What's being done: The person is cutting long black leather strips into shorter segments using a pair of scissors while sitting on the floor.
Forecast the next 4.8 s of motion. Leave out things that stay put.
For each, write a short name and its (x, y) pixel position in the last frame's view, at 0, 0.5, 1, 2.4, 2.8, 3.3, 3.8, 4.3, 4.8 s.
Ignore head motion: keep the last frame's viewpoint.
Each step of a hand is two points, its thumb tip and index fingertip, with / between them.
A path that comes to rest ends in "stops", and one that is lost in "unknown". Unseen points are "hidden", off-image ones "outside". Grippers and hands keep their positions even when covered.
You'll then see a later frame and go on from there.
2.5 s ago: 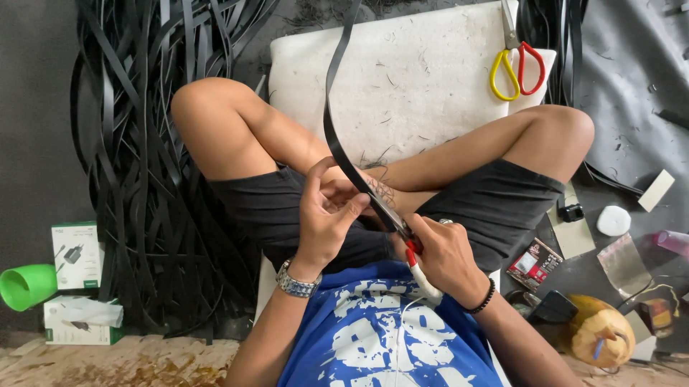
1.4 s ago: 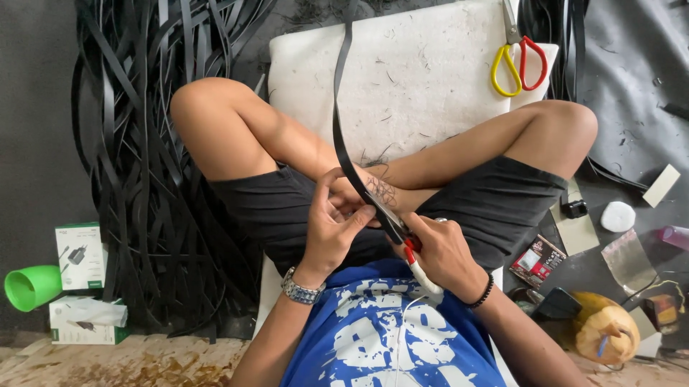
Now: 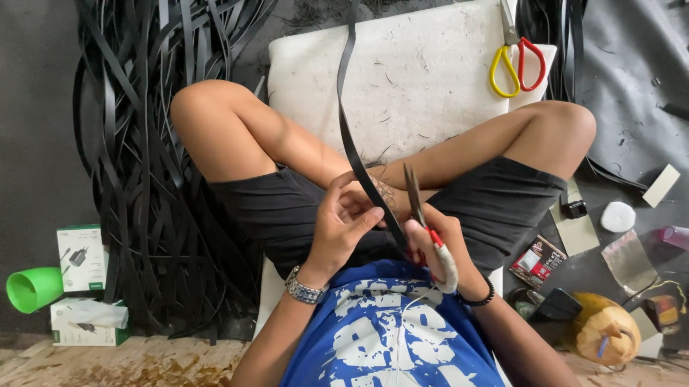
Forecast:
scissors with red and white handles: (431, 234) (423, 246) (410, 254) (408, 249) (409, 246) (426, 235) (452, 228) (418, 238) (414, 242)
long black leather strip: (352, 153) (350, 152) (328, 152) (338, 156) (344, 156) (348, 156) (342, 157) (333, 157) (350, 163)
left hand: (380, 212)/(362, 173) (360, 186)/(345, 147) (356, 192)/(331, 160) (369, 207)/(346, 174) (374, 210)/(352, 177) (378, 211)/(356, 176) (353, 184)/(339, 152) (349, 184)/(330, 154) (369, 195)/(350, 166)
right hand: (406, 225)/(410, 244) (399, 236)/(406, 245) (397, 246)/(401, 232) (396, 243)/(407, 237) (401, 242)/(408, 235) (397, 227)/(411, 239) (425, 223)/(425, 234) (397, 237)/(409, 230) (400, 234)/(416, 234)

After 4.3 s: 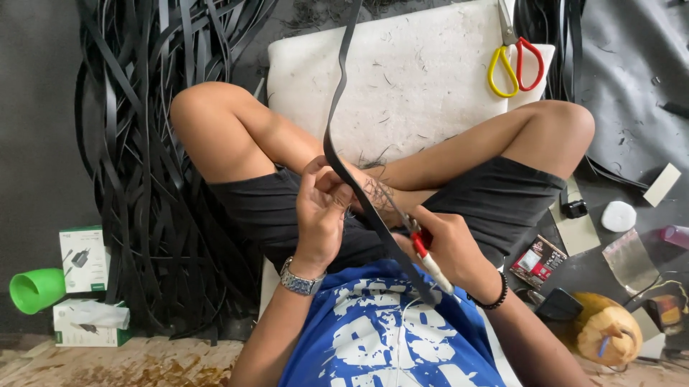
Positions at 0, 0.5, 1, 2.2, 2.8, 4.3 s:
scissors with red and white handles: (417, 239) (413, 243) (412, 242) (435, 246) (408, 241) (422, 234)
long black leather strip: (333, 159) (349, 164) (357, 167) (330, 161) (343, 164) (348, 157)
left hand: (349, 185)/(329, 156) (368, 196)/(349, 167) (379, 204)/(360, 175) (348, 180)/(335, 161) (365, 196)/(353, 178) (346, 163)/(350, 161)
right hand: (396, 238)/(408, 231) (399, 235)/(415, 235) (402, 232)/(412, 229) (414, 243)/(419, 233) (399, 237)/(410, 229) (397, 231)/(400, 223)

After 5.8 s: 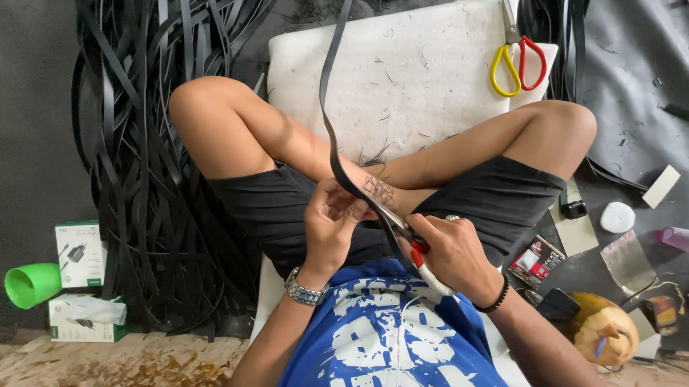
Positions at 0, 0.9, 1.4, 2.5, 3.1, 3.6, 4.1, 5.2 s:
left hand: (366, 200)/(356, 185) (357, 191)/(353, 172) (365, 197)/(352, 172) (376, 206)/(364, 182) (364, 187)/(354, 171) (366, 191)/(356, 178) (370, 197)/(361, 184) (359, 188)/(348, 174)
right hand: (405, 241)/(407, 231) (397, 239)/(407, 245) (397, 233)/(408, 222) (401, 234)/(411, 230) (398, 235)/(408, 230) (397, 231)/(411, 229) (404, 232)/(408, 226) (394, 236)/(399, 229)

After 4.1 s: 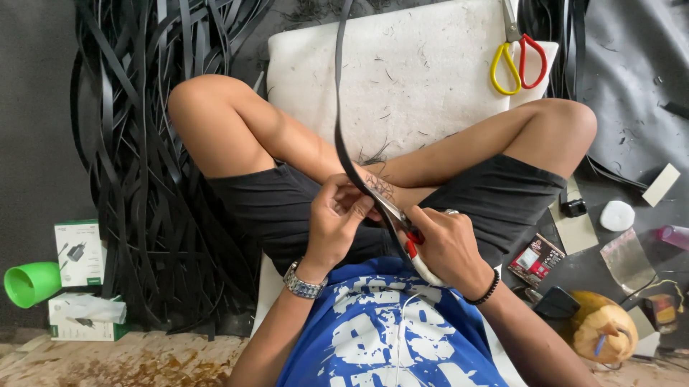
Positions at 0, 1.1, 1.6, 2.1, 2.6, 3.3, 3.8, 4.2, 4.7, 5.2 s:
left hand: (371, 197)/(363, 183) (360, 187)/(349, 173) (369, 197)/(358, 182) (376, 201)/(365, 183) (380, 204)/(371, 186) (360, 183)/(355, 169) (363, 186)/(355, 176) (361, 186)/(353, 175) (366, 191)/(360, 180) (368, 193)/(363, 184)

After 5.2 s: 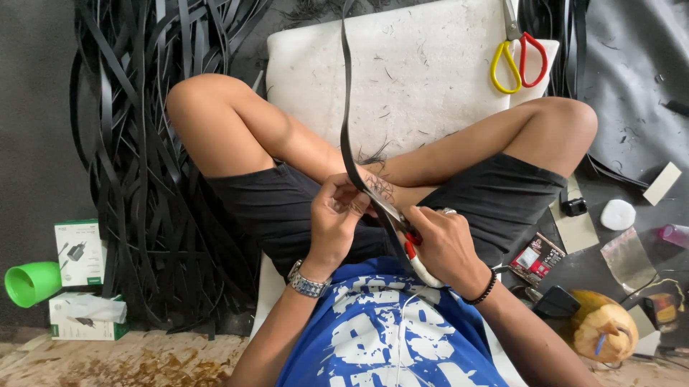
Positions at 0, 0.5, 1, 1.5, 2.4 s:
scissors with red and white handles: (408, 238) (419, 236) (440, 230) (408, 238) (410, 240)

